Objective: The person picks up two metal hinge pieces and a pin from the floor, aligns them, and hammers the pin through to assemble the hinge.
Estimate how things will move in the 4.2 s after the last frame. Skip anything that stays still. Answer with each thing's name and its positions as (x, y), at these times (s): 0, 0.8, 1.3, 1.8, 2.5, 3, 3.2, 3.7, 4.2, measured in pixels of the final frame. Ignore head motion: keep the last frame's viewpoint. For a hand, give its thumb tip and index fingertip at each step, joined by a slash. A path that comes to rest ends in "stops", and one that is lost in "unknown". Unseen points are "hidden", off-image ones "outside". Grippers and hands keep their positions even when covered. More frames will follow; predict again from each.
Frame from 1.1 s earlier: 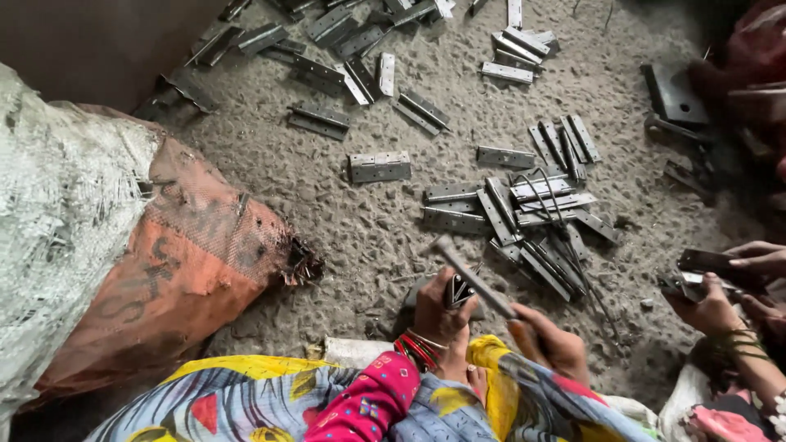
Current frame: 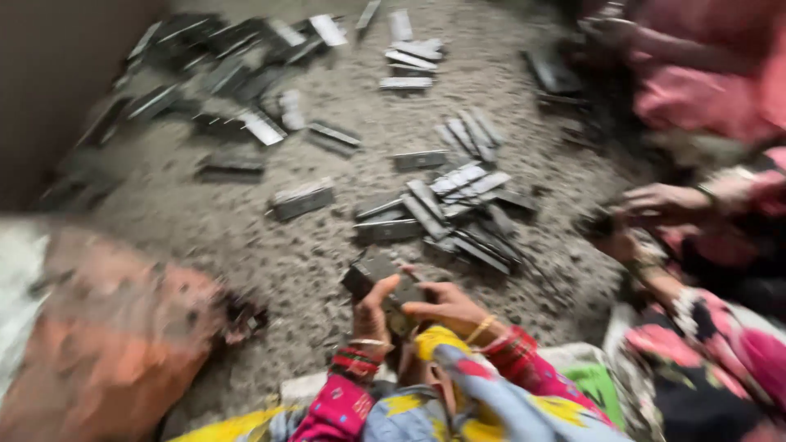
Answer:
stack of metal hinges: (383, 289) (628, 253) hidden hidden hidden hidden hidden hidden hidden
steel hinge: (388, 231) (388, 231) (388, 231) (388, 231) (388, 231) (388, 231) (366, 218) (345, 242) (337, 281)
steel hinge: (429, 201) (429, 201) (429, 201) (429, 201) (429, 201) (429, 201) (429, 201) (429, 201) (415, 191)
left hand: (388, 280)/(391, 270) (355, 220)/(371, 227) unknown
right hand: (410, 310)/(404, 300) (649, 299)/(628, 288) unknown

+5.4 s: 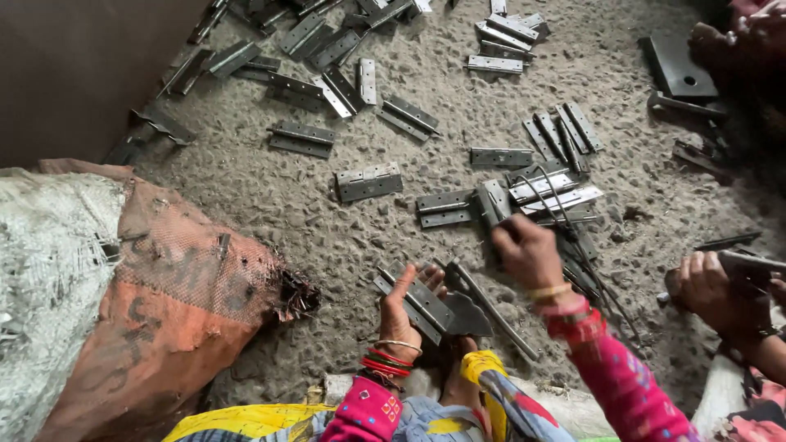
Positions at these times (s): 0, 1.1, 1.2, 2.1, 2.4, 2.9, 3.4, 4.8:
metal rod hammer: (494, 311) (494, 311) (494, 311) (494, 311) (494, 311) (494, 311) (495, 304) (514, 310)
steel hinge: (496, 209) (415, 300) (414, 299) hidden hidden hidden hidden hidden
steel hinge: (445, 209) (450, 201) (450, 206) (390, 288) (397, 289) hidden hidden hidden
steel hinge: (368, 183) (368, 183) (368, 183) (359, 185) (373, 178) (400, 295) (451, 309) (454, 311)
left hand: (411, 271)/(419, 264) (408, 274)/(420, 270) (400, 268)/(413, 265) (396, 271)/(409, 266) (395, 268)/(402, 265) (402, 274)/(412, 267) (472, 304)/(459, 282) (472, 310)/(456, 286)
right hand: (496, 231)/(496, 237) (464, 214)/(469, 211) (465, 209)/(468, 207) (368, 189)/(367, 164) (388, 184)/(391, 179) (470, 252)/(469, 253) (502, 326)/(515, 317) (540, 350)/(542, 324)

